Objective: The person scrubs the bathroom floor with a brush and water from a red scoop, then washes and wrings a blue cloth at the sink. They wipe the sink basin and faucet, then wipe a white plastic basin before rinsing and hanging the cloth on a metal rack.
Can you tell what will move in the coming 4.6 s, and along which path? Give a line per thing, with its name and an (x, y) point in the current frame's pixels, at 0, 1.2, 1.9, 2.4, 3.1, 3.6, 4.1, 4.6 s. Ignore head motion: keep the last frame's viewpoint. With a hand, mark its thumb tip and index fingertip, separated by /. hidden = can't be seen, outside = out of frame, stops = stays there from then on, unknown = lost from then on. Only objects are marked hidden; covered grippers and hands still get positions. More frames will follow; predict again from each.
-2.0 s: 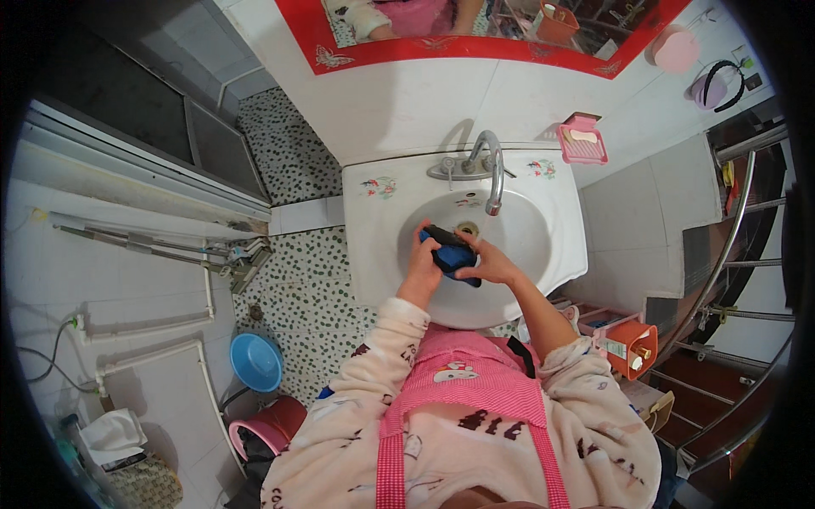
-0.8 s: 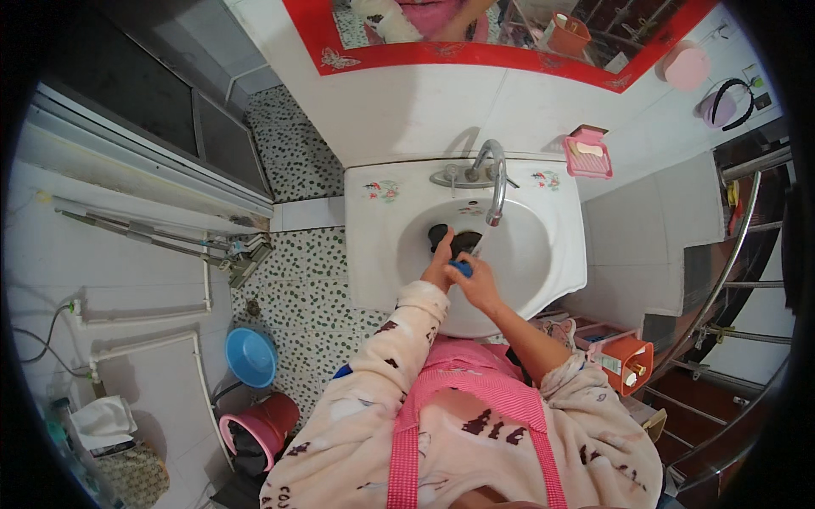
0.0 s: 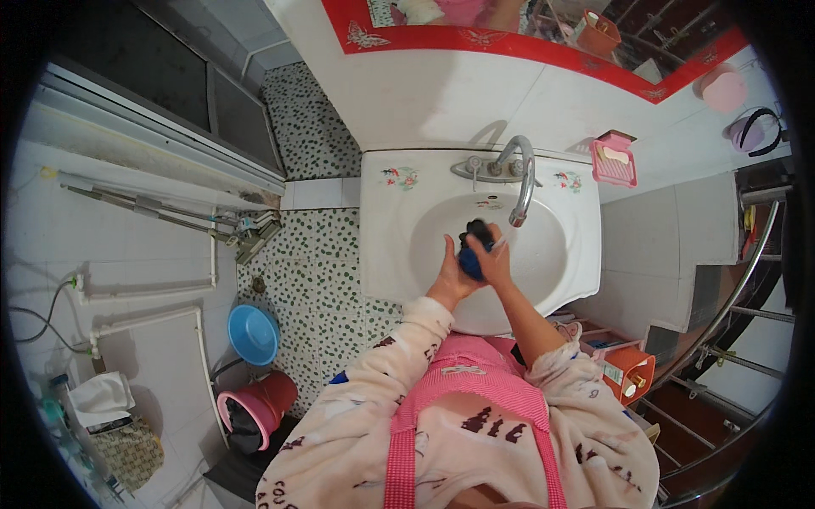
blue and dark gray cloth: (474, 253) (483, 268) (494, 259) (525, 264) (502, 257) (539, 273) (516, 274) (488, 265)
left hand: (454, 236)/(483, 243) (488, 256)/(495, 257) (483, 255)/(506, 261) (514, 270)/(531, 276) (506, 267)/(501, 270) (525, 276)/(541, 281) (524, 288)/(523, 283) (498, 280)/(482, 268)
right hand: (469, 243)/(477, 234) (491, 229)/(485, 226) (537, 217)/(528, 211) (529, 234)/(515, 221) (506, 239)/(501, 232) (561, 240)/(552, 212) (535, 215)/(520, 234) (499, 228)/(492, 232)

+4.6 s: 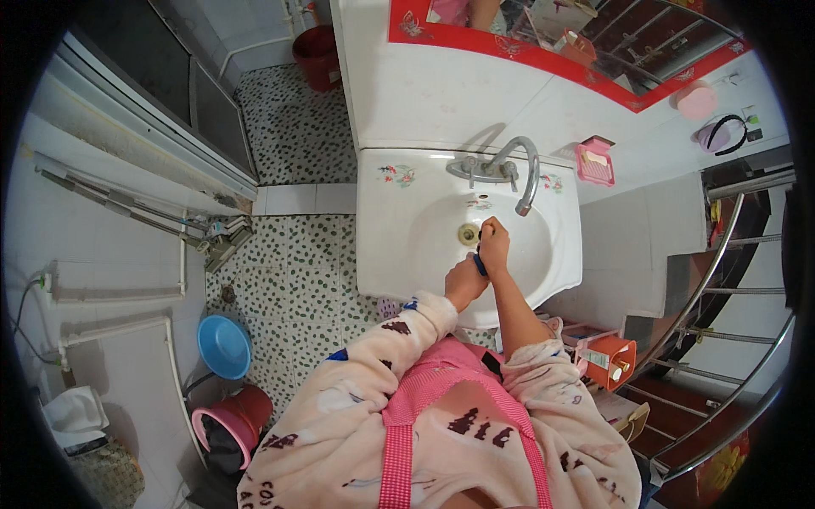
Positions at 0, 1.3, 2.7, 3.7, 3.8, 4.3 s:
blue and dark gray cloth: (480, 261) (649, 329) (703, 379) (760, 314) (760, 316) (768, 313)
left hand: (490, 274)/(474, 264) (639, 319)/(650, 261) (739, 346)/(735, 346) unknown
right hand: (490, 225)/(483, 230) (692, 336)/(694, 316) (715, 421)/(722, 412) (759, 357)/(755, 355) stops

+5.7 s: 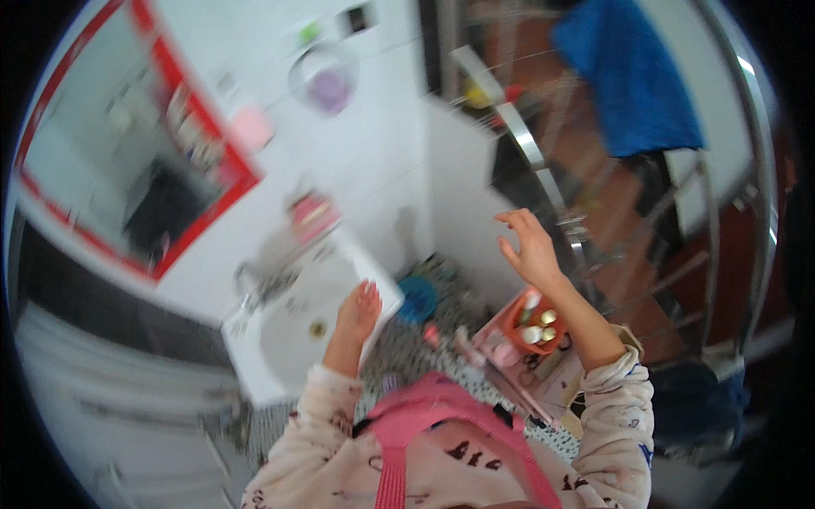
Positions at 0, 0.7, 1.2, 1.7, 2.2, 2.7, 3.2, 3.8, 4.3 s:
chrome faucet handle: (285, 276) (280, 280) (282, 276) (282, 276) (282, 276) (311, 277) (285, 276) (285, 276) hidden
left hand: (361, 287)/(366, 281) (274, 349)/(284, 343) (283, 316)/(299, 307) (287, 311)/(294, 307) (309, 323)/(312, 319) (303, 320)/(308, 315) (238, 340)/(257, 323) (342, 394)/(355, 380) (479, 504)/(496, 492)
right hand: (506, 240)/(503, 219) (296, 285)/(290, 272) (287, 313)/(286, 316) (279, 310)/(286, 310) (298, 313)/(297, 316) (307, 285)/(315, 273) (275, 282)/(272, 278) (392, 395)/(389, 376) outside

